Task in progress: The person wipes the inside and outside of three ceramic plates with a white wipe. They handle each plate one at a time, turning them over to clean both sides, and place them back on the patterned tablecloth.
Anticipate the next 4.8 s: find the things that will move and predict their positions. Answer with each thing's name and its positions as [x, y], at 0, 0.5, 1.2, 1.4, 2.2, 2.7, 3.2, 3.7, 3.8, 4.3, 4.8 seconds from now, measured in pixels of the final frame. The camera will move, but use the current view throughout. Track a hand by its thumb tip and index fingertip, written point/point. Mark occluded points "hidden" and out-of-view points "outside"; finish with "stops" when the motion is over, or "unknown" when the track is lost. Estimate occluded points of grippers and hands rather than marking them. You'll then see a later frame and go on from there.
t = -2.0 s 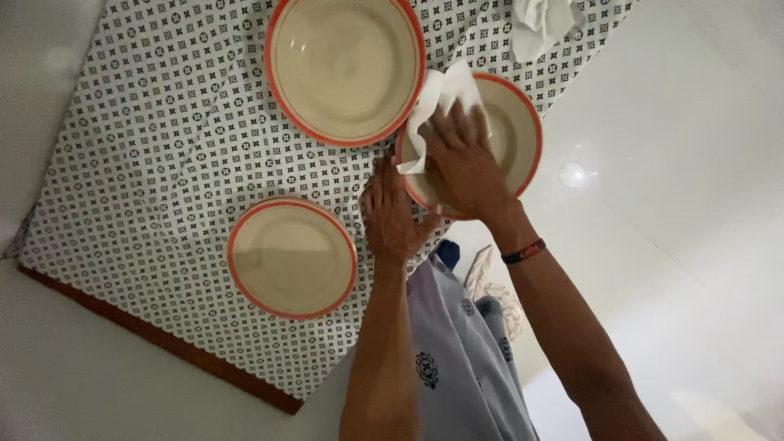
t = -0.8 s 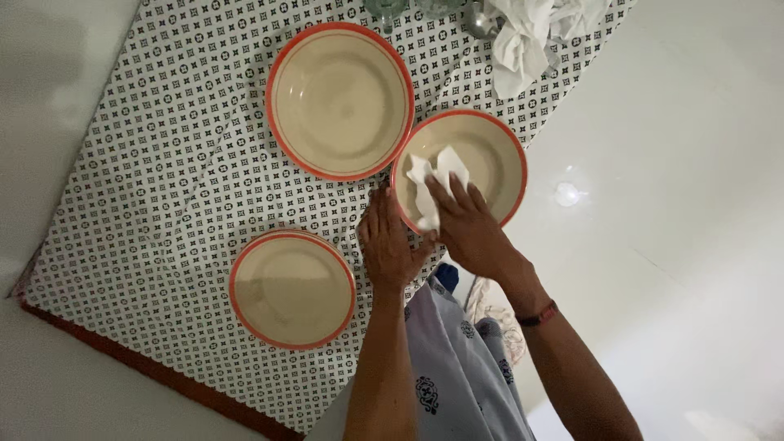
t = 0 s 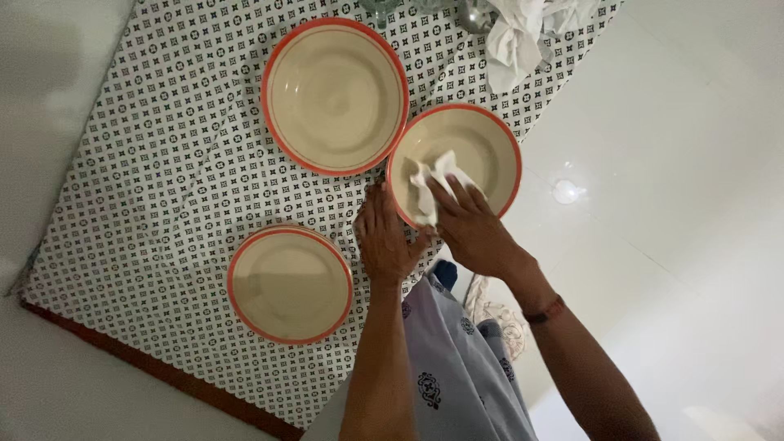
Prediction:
white wipe: [441, 184] [446, 136] [465, 142] [432, 159] [435, 128] [433, 144] [467, 189] [454, 154] [464, 164] [438, 153] [436, 184]
right hand: [437, 233]/[437, 202] [426, 181]/[430, 137] [440, 184]/[451, 137] [422, 223]/[419, 163] [418, 168]/[423, 122] [422, 183]/[420, 138] [457, 224]/[457, 188] [442, 189]/[449, 151] [455, 201]/[463, 162] [421, 191]/[428, 148] [424, 224]/[424, 187]

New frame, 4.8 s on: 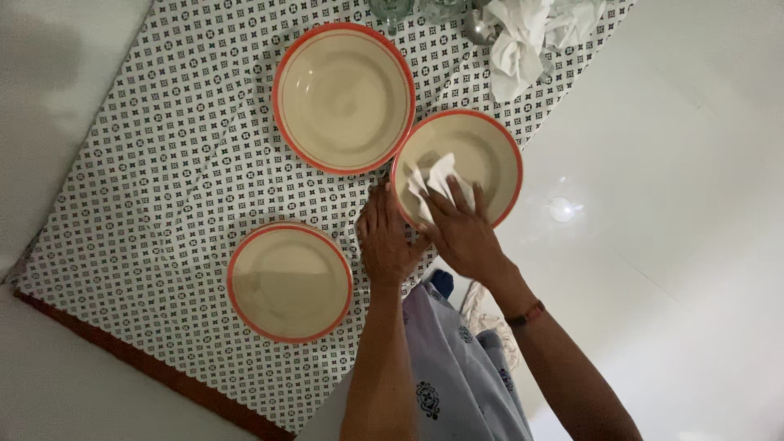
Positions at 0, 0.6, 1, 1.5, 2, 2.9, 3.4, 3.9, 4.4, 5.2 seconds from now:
white wipe: [437, 187] [435, 196] [449, 139] [409, 176] [429, 215] [464, 145] [469, 196] [436, 161] [482, 192] [455, 196]
right hand: [425, 226]/[426, 191] [427, 236]/[431, 203] [424, 169]/[442, 124] [404, 209]/[400, 168] [425, 248]/[420, 213] [440, 181]/[457, 136] [455, 232]/[454, 196] [428, 203]/[426, 159] [461, 220]/[471, 183] [446, 232]/[438, 194]

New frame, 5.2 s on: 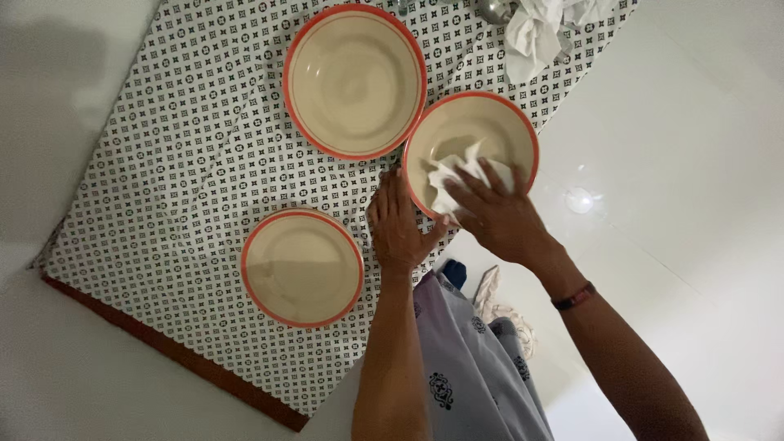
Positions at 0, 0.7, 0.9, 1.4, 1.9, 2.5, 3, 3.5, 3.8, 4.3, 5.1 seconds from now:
white wipe: [466, 181] [437, 133] [427, 157] [449, 195] [505, 163] [439, 138] [462, 189] [460, 146] [449, 174] [475, 158] [474, 172]
left hand: [448, 214]/[397, 171] [450, 217]/[400, 171] [456, 227]/[401, 174] [457, 230]/[394, 170] [457, 223]/[396, 171] stops
right hand: [456, 218]/[449, 179] [428, 166]/[430, 120] [424, 190]/[414, 150] [448, 234]/[437, 200] [490, 206]/[506, 159] [426, 172]/[431, 125] [448, 229]/[449, 187] [445, 180]/[455, 139] [438, 208]/[435, 171] [454, 189]/[469, 146] [460, 199]/[470, 158]

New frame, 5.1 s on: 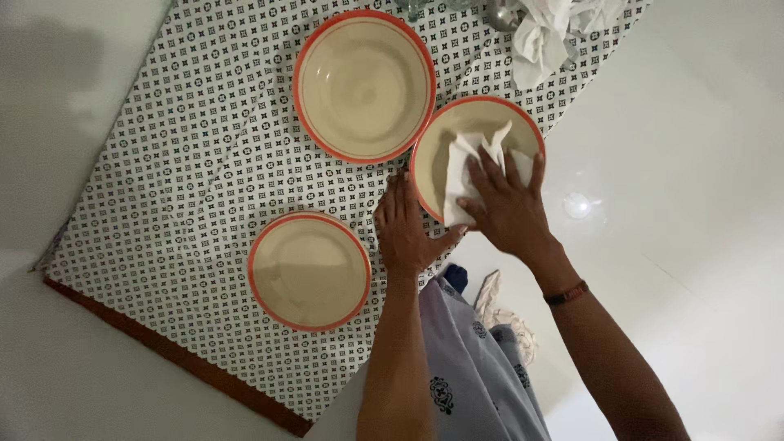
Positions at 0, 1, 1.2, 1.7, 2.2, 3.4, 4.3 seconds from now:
white wipe: [480, 174] [468, 158] [452, 169] [492, 181] [451, 175] [448, 144] [500, 181]
right hand: [465, 201]/[476, 161] [448, 190]/[463, 148] [436, 200]/[438, 161] [468, 213]/[483, 173] [434, 210]/[437, 168] [424, 177]/[436, 131] [480, 210]/[503, 179]

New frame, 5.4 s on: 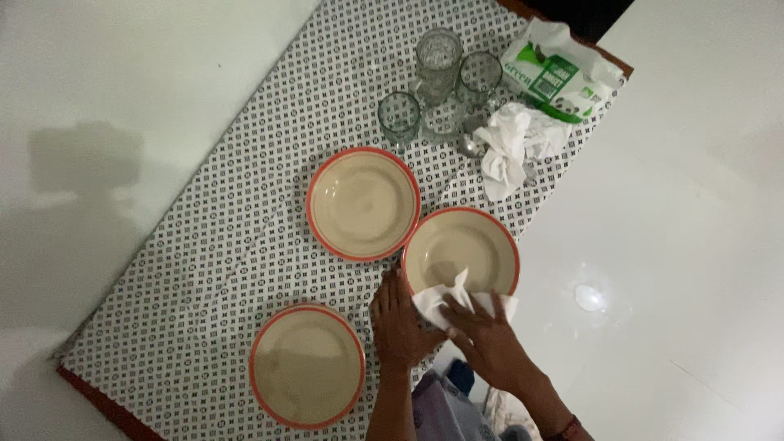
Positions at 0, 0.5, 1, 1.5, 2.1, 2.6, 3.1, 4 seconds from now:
white wipe: [459, 304] [440, 295] [417, 289] [426, 274] [433, 246] [428, 251] [414, 271] [450, 295]
left hand: [455, 327]/[395, 272] [450, 324]/[395, 276] [430, 318]/[407, 282] [428, 309]/[400, 273] [453, 323]/[397, 278] [452, 324]/[397, 277] [440, 313]/[407, 281] [448, 321]/[394, 276]
right hand: [452, 332]/[442, 305] [439, 326]/[414, 293] [422, 318]/[409, 290] [413, 306]/[413, 275] [416, 278]/[422, 240] [413, 282]/[420, 243] [412, 302]/[411, 265] [441, 325]/[442, 290]

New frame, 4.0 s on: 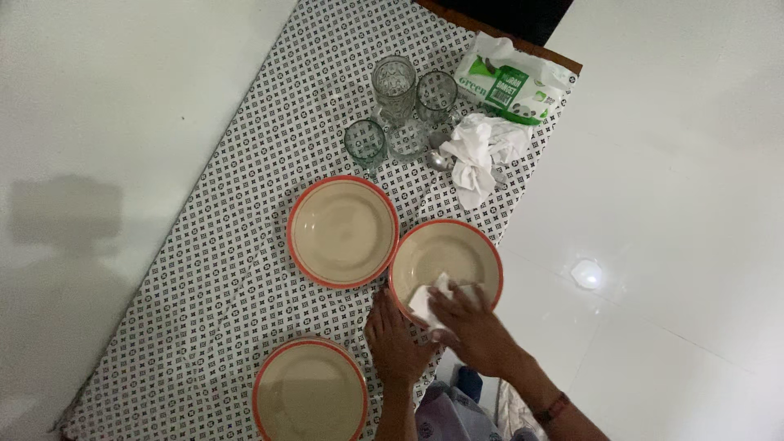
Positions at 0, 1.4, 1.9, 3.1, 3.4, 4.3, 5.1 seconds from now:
white wipe: [440, 301] [427, 280] [475, 275] [478, 286] [441, 299] [439, 297] [433, 252]
left hand: [443, 328]/[384, 291] [446, 326]/[385, 292] [446, 326]/[386, 290] [444, 325]/[388, 289] [430, 317]/[385, 286] [445, 324]/[388, 287] [447, 325]/[388, 289]
right hand: [435, 334]/[432, 298] [418, 305]/[417, 271] [462, 302]/[470, 266] [466, 313]/[475, 275] [436, 325]/[436, 292] [436, 326]/[437, 296] [410, 283]/[419, 240]

